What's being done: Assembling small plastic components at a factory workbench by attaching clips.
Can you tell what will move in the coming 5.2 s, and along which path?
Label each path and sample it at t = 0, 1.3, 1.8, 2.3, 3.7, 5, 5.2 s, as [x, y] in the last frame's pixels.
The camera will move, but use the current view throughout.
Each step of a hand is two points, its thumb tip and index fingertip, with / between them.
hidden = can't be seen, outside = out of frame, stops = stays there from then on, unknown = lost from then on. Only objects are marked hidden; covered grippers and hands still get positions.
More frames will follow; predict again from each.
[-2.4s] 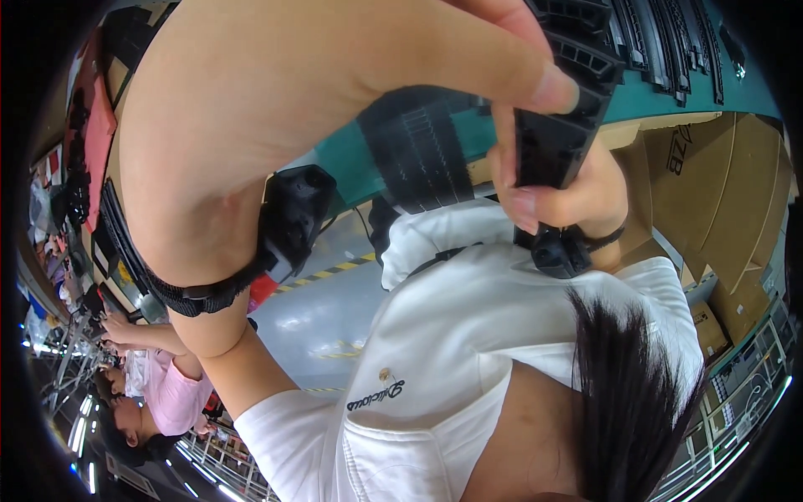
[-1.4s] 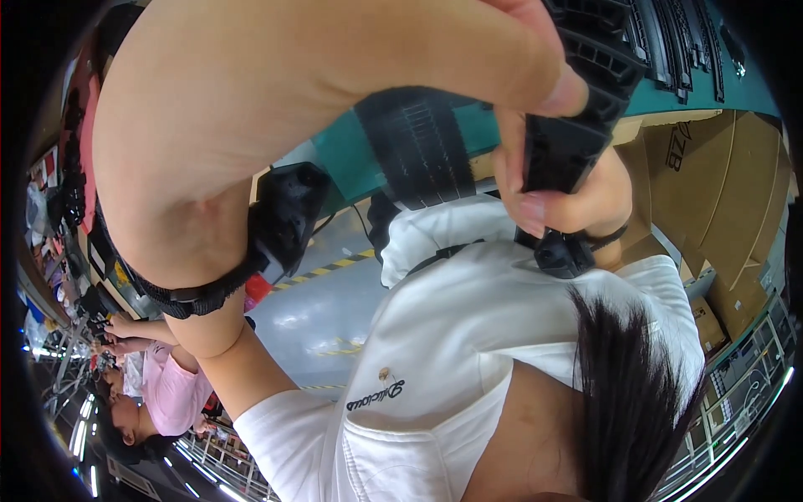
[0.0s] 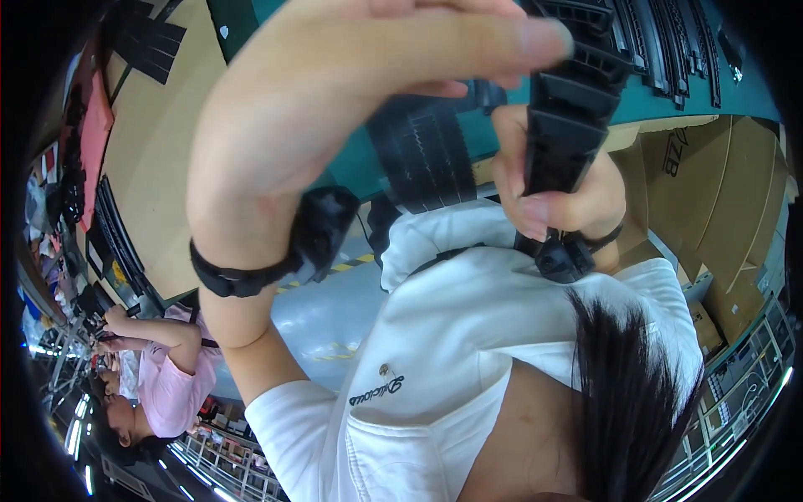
bunch of black plastic trim strips: [562, 144] [584, 109] [553, 142] [578, 176] [584, 200] [576, 184] [572, 194]
left hand: [517, 32]/[511, 30] [432, 62]/[424, 58] [508, 47]/[508, 40] [500, 99]/[496, 82] [513, 83]/[504, 65] [522, 79]/[511, 59] [531, 104]/[518, 89]
right hand: [528, 214]/[517, 185] [545, 138]/[538, 126] [518, 213]/[506, 189] [532, 239]/[520, 211] [537, 238]/[532, 206] [527, 220]/[528, 186] [527, 233]/[523, 209]

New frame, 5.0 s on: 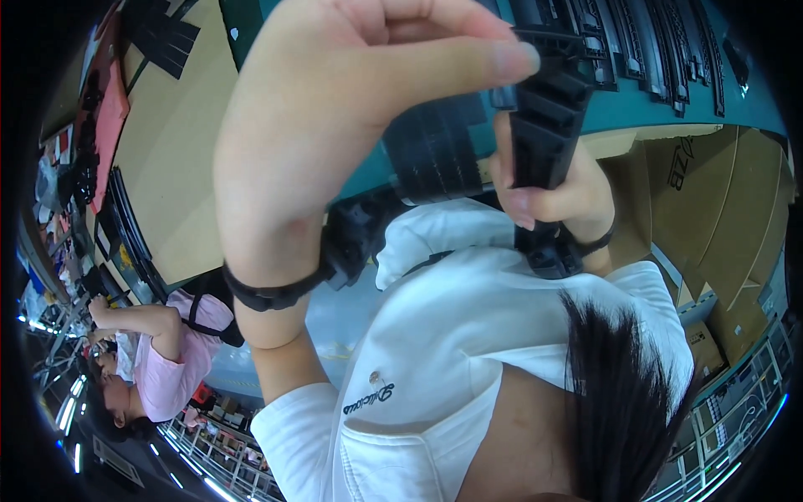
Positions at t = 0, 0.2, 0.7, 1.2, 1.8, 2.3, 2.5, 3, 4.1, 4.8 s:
bunch of black plastic trim strips: [545, 144] [542, 157] [512, 140] [521, 151] [517, 146] [381, 120] [214, 173] [158, 190] [141, 169] [141, 169]
bunch of black plastic trim strips: hidden hidden hidden hidden hidden hidden hidden hidden [452, 109] [577, 112]
left hand: [487, 49]/[481, 36] [494, 70]/[483, 58] [478, 36]/[470, 31] [486, 47]/[483, 38] [481, 34]/[480, 25] [246, 81]/[403, 78] [187, 149]/[219, 115] [151, 169]/[135, 162] [492, 127]/[500, 108] [493, 119]/[472, 113]
right hand: [510, 204]/[513, 171] [511, 218]/[507, 193] [495, 216]/[484, 180] [496, 221]/[489, 188] [493, 214]/[489, 187] [338, 220]/[309, 216] [286, 199]/[228, 216] outside outside/[409, 19] [606, 65]/[582, 47]

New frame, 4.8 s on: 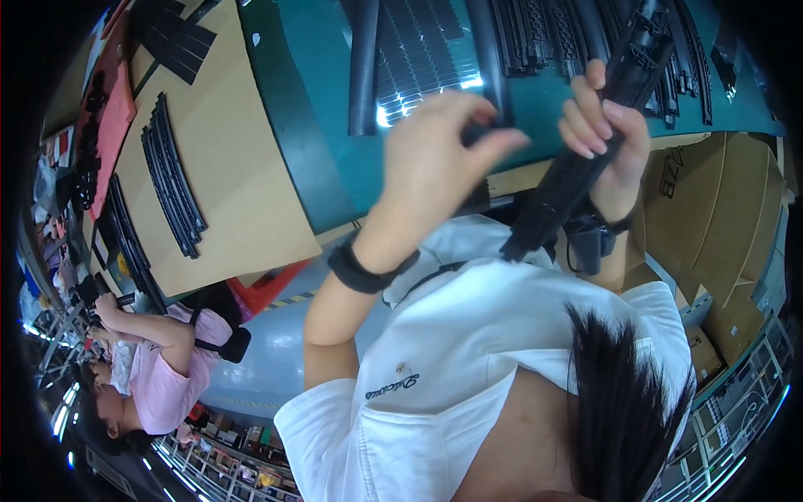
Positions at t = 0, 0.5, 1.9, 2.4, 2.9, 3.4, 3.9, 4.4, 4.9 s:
bunch of black plastic trim strips: [590, 144] [568, 130] [544, 152] [549, 156] [560, 154] [576, 140] [565, 152] [563, 161] [565, 170]
left hand: [514, 146]/[494, 139] [466, 107]/[462, 102] [502, 75]/[497, 67] [509, 81]/[500, 64] [489, 69]/[483, 49] [458, 110]/[450, 105] unknown
right hand: [617, 105]/[597, 87] [551, 134]/[542, 114] [525, 203]/[495, 175] [527, 207]/[497, 177] [532, 200]/[522, 170] [557, 167]/[541, 141] [550, 188]/[531, 163] unknown

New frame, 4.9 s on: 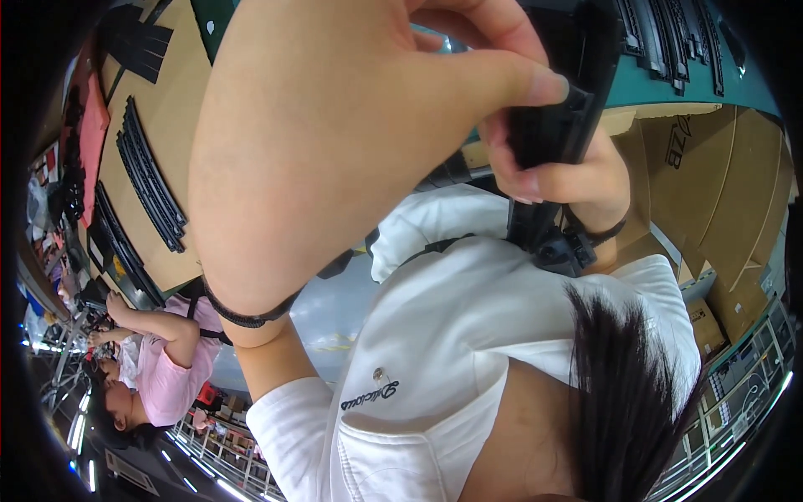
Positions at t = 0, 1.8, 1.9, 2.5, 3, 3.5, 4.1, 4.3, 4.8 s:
bunch of black plastic trim strips: [552, 138] [578, 168] [578, 169] [563, 124] [582, 100] [538, 105] [508, 112] [511, 115] [506, 119]
left hand: [449, 70]/[447, 71] [569, 128]/[572, 98] [572, 129]/[572, 99] [480, 62]/[468, 56] [432, 86]/[426, 81] [417, 86]/[411, 83] [343, 2]/outside [324, 19]/outside [287, 39]/outside
right hand: [533, 188]/[483, 134] [557, 220]/[486, 148] [559, 222]/[486, 151] [555, 167]/[511, 113] [566, 126]/[542, 80] [523, 165]/[501, 116] [499, 196]/[476, 154] [499, 198]/[477, 156] [499, 205]/[473, 159]

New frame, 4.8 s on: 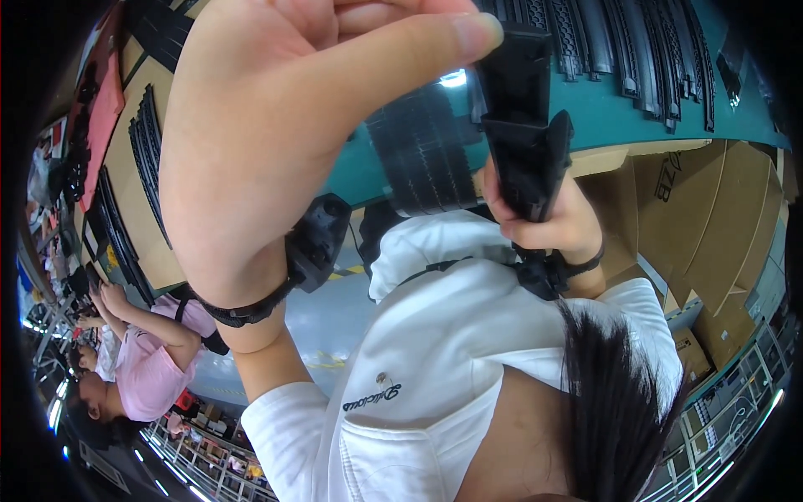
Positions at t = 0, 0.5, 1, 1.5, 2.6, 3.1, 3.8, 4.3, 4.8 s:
bunch of black plastic trim strips: [527, 163] [524, 165] [522, 166] [587, 134] [531, 113] [530, 116] [534, 121] [516, 108] [438, 252]
left hand: [381, 73]/[402, 39] [331, 71]/[354, 25] [407, 19]/outside [468, 128]/[461, 115] [438, 88]/[436, 68] [413, 97]/[412, 70] [415, 114]/[414, 75] [452, 90]/[449, 48] [447, 111]/[518, 162]
right hand: [505, 234]/[486, 192] [501, 238]/[483, 195] [497, 229]/[489, 185] [529, 136]/[557, 118] [486, 135]/[523, 105] [483, 147]/[525, 109] [488, 149]/[523, 105] [484, 147]/[519, 108] [424, 275]/[385, 264]

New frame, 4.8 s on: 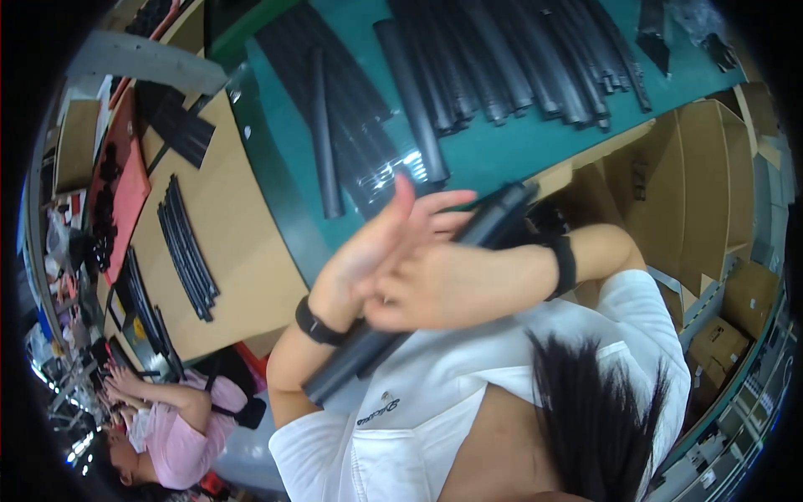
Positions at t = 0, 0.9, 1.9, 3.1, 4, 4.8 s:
bunch of black plastic trim strips: [427, 289] [174, 272] [178, 261] stops
bundle of curved black plastic strips: [580, 63] [584, 46] [449, 87] [409, 121] [375, 120] [375, 120]
small bunch of black plastic strips: hidden hidden hidden [492, 106] [430, 132] [354, 149]
left hand: [399, 171]/[467, 198] [169, 239]/[157, 244] [482, 133]/[457, 101] [428, 101]/[415, 87] [415, 147]/[438, 149] [337, 153]/[376, 149]
right hand: [413, 303]/[378, 296] [561, 35]/[588, 13] [434, 71]/[433, 57] [474, 58]/[467, 52] [449, 100]/[428, 101] [461, 59]/[463, 59]

